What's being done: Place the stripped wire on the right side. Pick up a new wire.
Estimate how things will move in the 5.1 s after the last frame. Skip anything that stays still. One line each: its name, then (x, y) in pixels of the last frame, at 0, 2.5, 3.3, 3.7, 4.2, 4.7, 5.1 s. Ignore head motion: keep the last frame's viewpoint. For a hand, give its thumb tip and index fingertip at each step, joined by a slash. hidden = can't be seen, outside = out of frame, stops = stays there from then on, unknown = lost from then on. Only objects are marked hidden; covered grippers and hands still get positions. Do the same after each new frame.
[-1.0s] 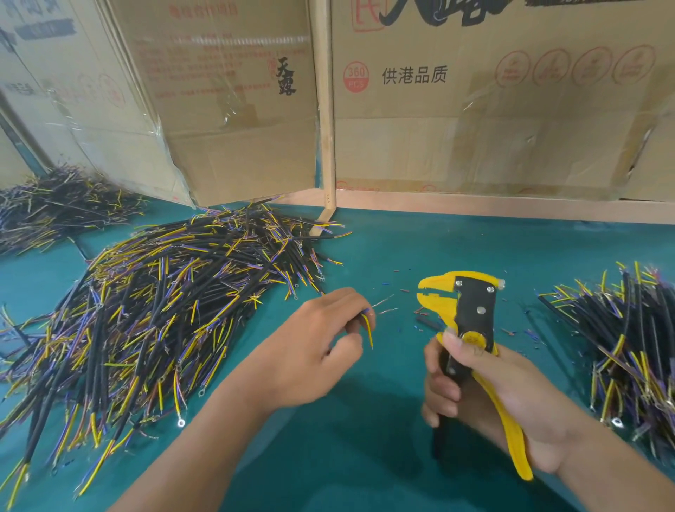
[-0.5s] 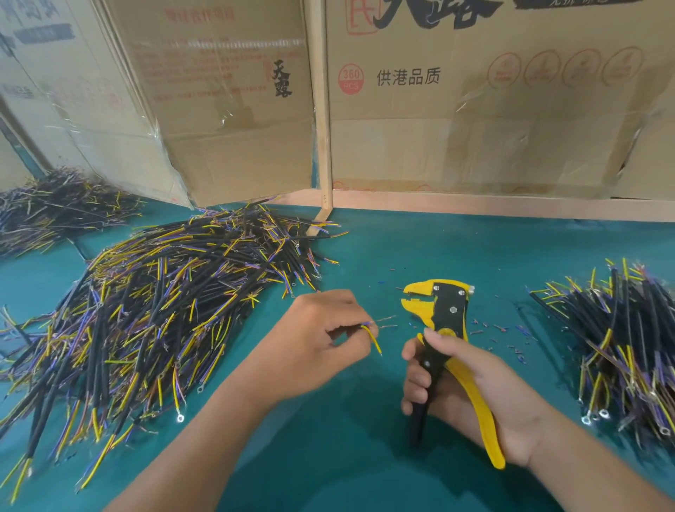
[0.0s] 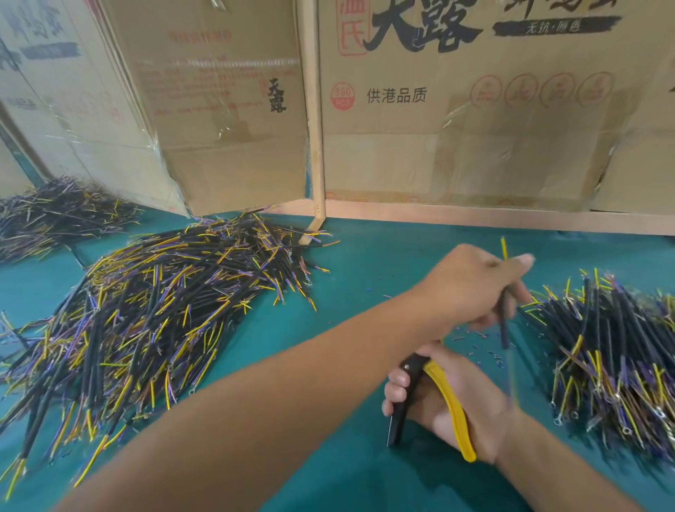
black cable with colored leads: hidden hidden (293, 301) (294, 288) (325, 313) (345, 277) (345, 262)

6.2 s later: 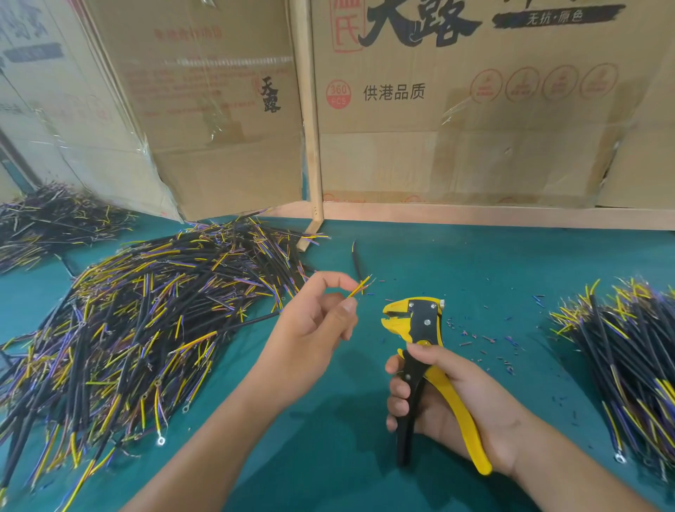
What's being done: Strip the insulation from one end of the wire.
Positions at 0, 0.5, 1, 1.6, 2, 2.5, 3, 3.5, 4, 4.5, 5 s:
black cable with colored leads: (346, 300) (348, 301) (352, 302) (350, 316) (352, 318) (344, 318) (339, 318) (348, 316) (346, 322) (348, 318) (339, 311)
left hand: (347, 299)/(358, 294) (349, 301)/(359, 296) (352, 303)/(359, 297) (363, 312)/(353, 322) (356, 329)/(356, 321) (371, 316)/(337, 325) (348, 330)/(340, 320) (351, 318)/(352, 309) (368, 324)/(359, 310) (361, 316)/(366, 314) (336, 312)/(350, 312)
right hand: (398, 350)/(383, 375) (403, 349)/(385, 371) (400, 347)/(386, 369) (400, 349)/(383, 371) (400, 350)/(384, 371) (400, 349)/(383, 372) (398, 350)/(382, 372) (398, 350)/(382, 372) (399, 350)/(382, 373) (398, 350)/(382, 372) (392, 376)/(377, 391)

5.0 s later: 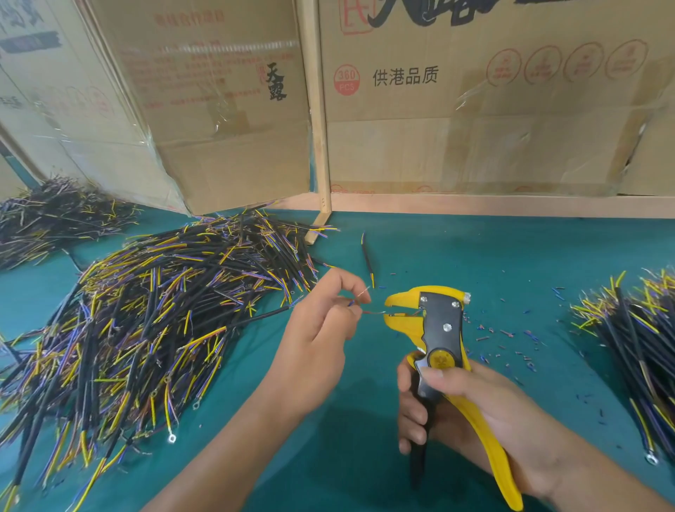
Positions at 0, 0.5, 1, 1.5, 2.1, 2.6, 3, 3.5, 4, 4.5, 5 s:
yellow and black wire stripper: (441, 361) (437, 375) (442, 377) (449, 367) (443, 361) (443, 361) (439, 353) (456, 336) (429, 366) (423, 379) (428, 383)
black cable with colored leads: (354, 306) (361, 314) (366, 317) (371, 320) (358, 321) (354, 327) (328, 303) (329, 304) (335, 321) (339, 334) (343, 342)
left hand: (351, 307)/(365, 308) (357, 313)/(379, 312) (360, 317)/(385, 312) (368, 305)/(378, 310) (367, 301)/(358, 313) (369, 307)/(359, 319) (322, 298)/(329, 301) (327, 307)/(329, 308) (338, 324)/(342, 311) (345, 338)/(363, 305) (355, 347)/(372, 311)
right hand: (412, 374)/(395, 389) (408, 398)/(396, 407) (401, 387)/(402, 417) (421, 367)/(426, 412) (430, 367)/(421, 408) (410, 387)/(428, 415) (426, 404)/(402, 375) (430, 342)/(394, 327) (410, 421)/(384, 401) (404, 429)/(381, 417) (392, 419)/(406, 424)

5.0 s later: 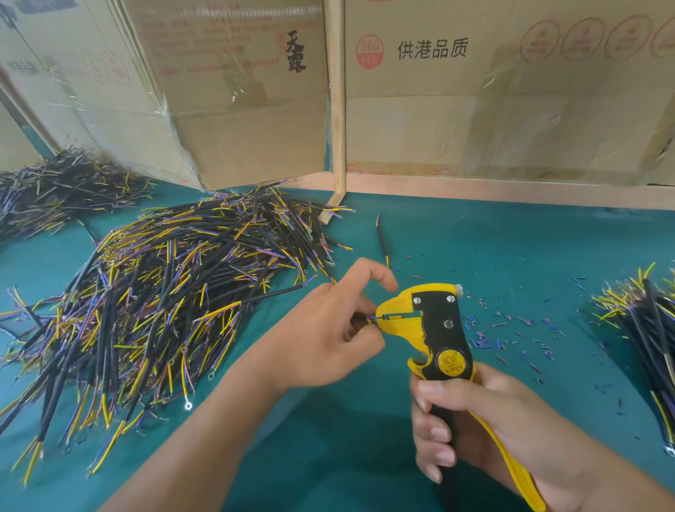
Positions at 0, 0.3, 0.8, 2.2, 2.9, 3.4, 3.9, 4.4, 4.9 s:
yellow and black wire stripper: (450, 363) (457, 354) (457, 351) (447, 352) (446, 365) (449, 366) (452, 365) (451, 365) (457, 350)
black cable with colored leads: (362, 320) (363, 324) (360, 322) (362, 295) (368, 301) (373, 303) (373, 304) (373, 305) (368, 312)
left hand: (374, 325)/(392, 290) (371, 329)/(391, 294) (369, 326)/(388, 296) (351, 296)/(381, 274) (362, 302)/(391, 282) (367, 303)/(394, 289) (370, 303)/(402, 292) (366, 304)/(401, 293) (359, 296)/(389, 293)
right hand: (413, 397)/(425, 403) (412, 381)/(448, 408) (415, 376)/(448, 407) (419, 389)/(396, 387) (416, 394)/(399, 397) (408, 385)/(411, 409) (409, 384)/(420, 411) (407, 384)/(423, 417) (421, 360)/(444, 405)

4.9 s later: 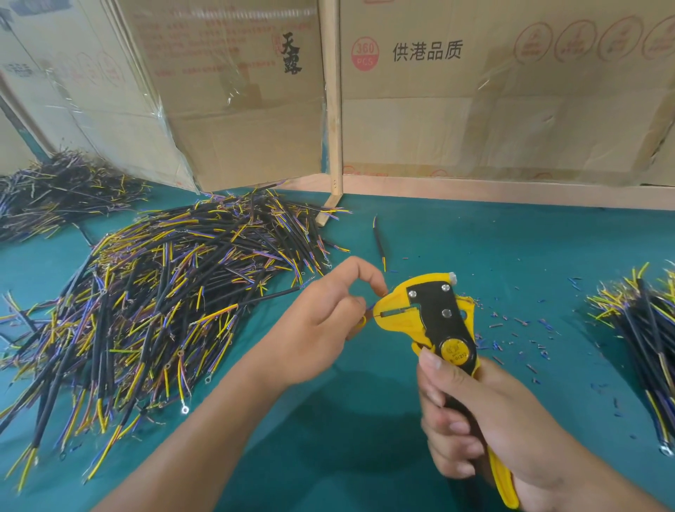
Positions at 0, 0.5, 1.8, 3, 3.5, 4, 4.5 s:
yellow and black wire stripper: (454, 352) (452, 351) (444, 364) (456, 353) (484, 334) (476, 342) (474, 344)
black cable with colored leads: (365, 315) (344, 308) (349, 315) (362, 323) (365, 307) (353, 306) (347, 307)
left hand: (356, 299)/(385, 295) (332, 294)/(352, 294) (366, 330)/(381, 291) (383, 336)/(391, 310) (389, 314)/(385, 321) (375, 304)/(375, 324) (366, 308)/(365, 326)
right hand: (417, 363)/(441, 407) (416, 374)/(436, 410) (416, 391)/(402, 403) (417, 362)/(445, 406) (448, 339)/(468, 385) (441, 352)/(460, 398) (438, 361)/(461, 401)

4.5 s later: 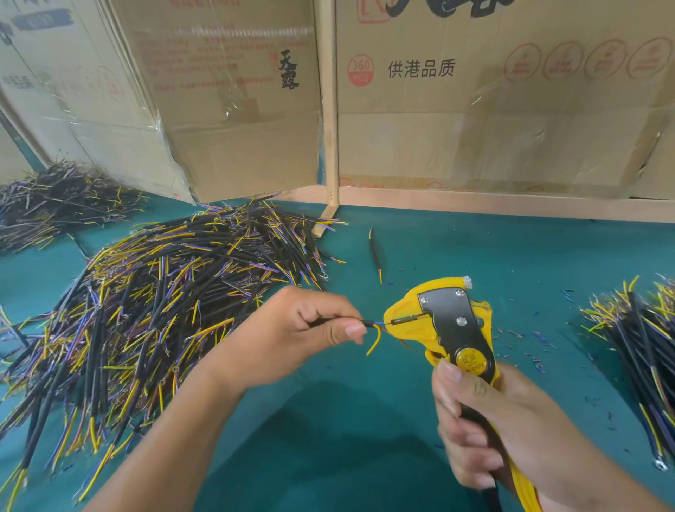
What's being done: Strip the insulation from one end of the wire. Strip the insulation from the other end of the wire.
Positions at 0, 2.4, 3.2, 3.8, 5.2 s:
yellow and black wire stripper: (469, 361) (475, 363) (467, 344) (465, 341) (464, 338)
black cable with colored leads: (270, 309) (270, 309) (288, 295) (391, 356) (352, 324)
left hand: (363, 323)/(361, 342) (521, 261)/(524, 267) (280, 300)/(276, 293) (406, 316)/(419, 334) (372, 284)/(391, 297)
right hand: (434, 379)/(458, 418) (445, 336)/(434, 356) (445, 334)/(430, 352) (442, 333)/(426, 352) (438, 339)/(424, 357)

